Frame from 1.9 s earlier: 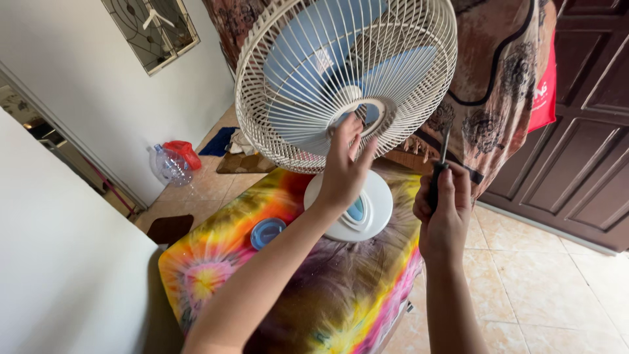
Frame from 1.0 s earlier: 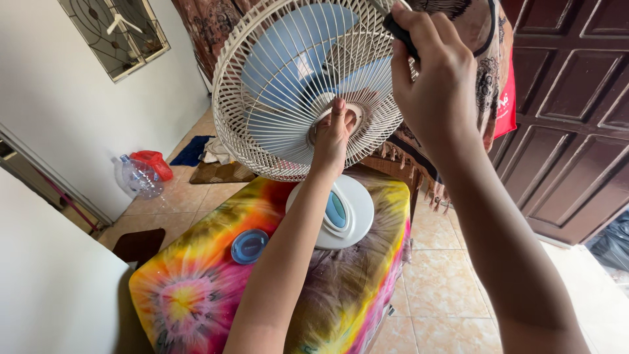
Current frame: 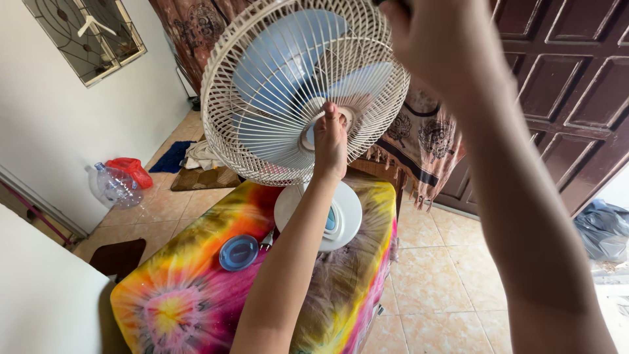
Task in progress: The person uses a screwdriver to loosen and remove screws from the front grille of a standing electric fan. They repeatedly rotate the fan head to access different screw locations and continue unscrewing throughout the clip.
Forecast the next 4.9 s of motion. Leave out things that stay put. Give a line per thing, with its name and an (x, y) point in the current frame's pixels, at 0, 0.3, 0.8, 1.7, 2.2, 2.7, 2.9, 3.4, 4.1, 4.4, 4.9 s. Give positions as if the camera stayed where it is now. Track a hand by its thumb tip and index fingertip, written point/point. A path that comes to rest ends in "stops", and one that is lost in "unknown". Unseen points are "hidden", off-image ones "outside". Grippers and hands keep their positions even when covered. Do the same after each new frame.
black-handled screwdriver: (381, 3) (379, 9) (364, 40) (338, 17) (325, 9) outside outside outside (386, 39) (393, 13) hidden
left hand: (326, 105)/(332, 132) (323, 108)/(328, 135) (314, 111)/(323, 137) (320, 101)/(329, 128) (317, 102)/(326, 126) (317, 105)/(326, 134) (317, 108)/(324, 135) (312, 111)/(322, 135) (314, 110)/(320, 132) (317, 108)/(324, 138) (310, 110)/(318, 137)
right hand: (385, 7)/(394, 10) (387, 17)/(385, 4) (371, 53)/(371, 28) (352, 37)/(346, 11) (340, 33)/(338, 8) unknown

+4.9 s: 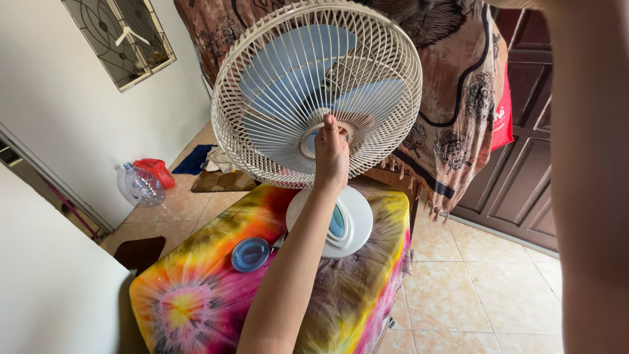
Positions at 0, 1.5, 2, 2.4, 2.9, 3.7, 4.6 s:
black-handled screwdriver: hidden (427, 61) (424, 49) (453, 45) (441, 66) (427, 81) (435, 91)
left hand: (325, 118)/(333, 145) (329, 120)/(333, 143) (331, 121)/(334, 144) (325, 122)/(330, 149) (316, 123)/(328, 143) (320, 124)/(330, 142) (310, 131)/(320, 149)
right hand: (415, 16)/(423, 6) (427, 68)/(435, 59) (426, 57)/(434, 55) (441, 45)/(447, 36) (449, 71)/(448, 65) (433, 87)/(435, 81) (437, 96)/(436, 90)

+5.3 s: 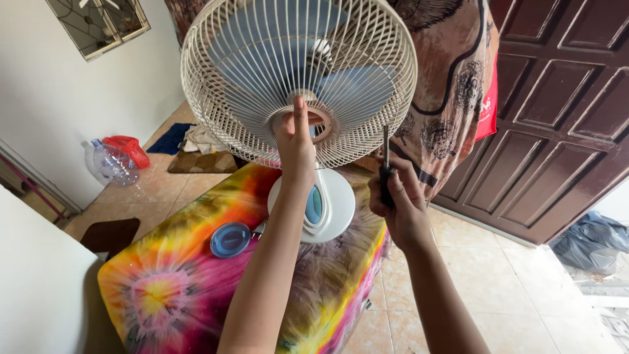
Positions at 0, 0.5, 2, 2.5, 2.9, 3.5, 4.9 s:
black-handled screwdriver: (385, 173) (358, 204) (347, 241) (346, 236) (345, 236) (354, 226) (428, 104)
left hand: (297, 101)/(312, 112) (352, 175)/(356, 164) (316, 187)/(308, 227) (294, 175)/(299, 215) (298, 170)/(306, 213) (315, 173)/(329, 187) (342, 107)/(329, 131)
right hand: (395, 175)/(383, 160) (367, 203)/(359, 185) (350, 251)/(352, 239) (354, 248)/(358, 236) (351, 248)/(352, 238) (356, 239)/(353, 236) (428, 113)/(431, 98)

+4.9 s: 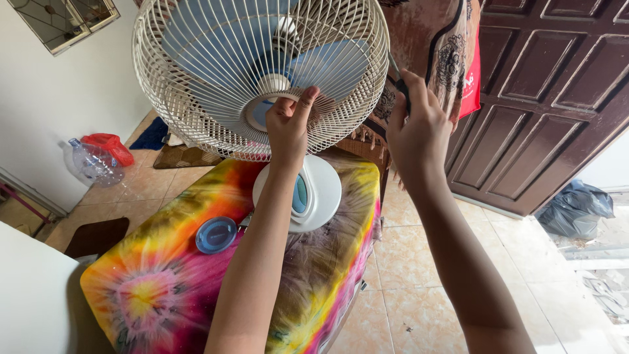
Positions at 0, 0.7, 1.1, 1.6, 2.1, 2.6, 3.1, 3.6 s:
black-handled screwdriver: (401, 83) (398, 67) (414, 72) (389, 76) (418, 68) (414, 89) (421, 101) (360, 202)
left hand: (312, 92)/(302, 118) (314, 90)/(300, 125) (308, 88)/(305, 115) (305, 88)/(307, 109) (300, 92)/(301, 113) (301, 95)/(298, 115) (304, 91)/(297, 116) (310, 155)/(300, 142)
right hand: (402, 92)/(404, 76) (404, 76)/(407, 69) (415, 78)/(414, 65) (388, 88)/(395, 70) (418, 75)/(414, 63) (414, 94)/(413, 83) (413, 100)/(414, 108) (372, 196)/(353, 197)

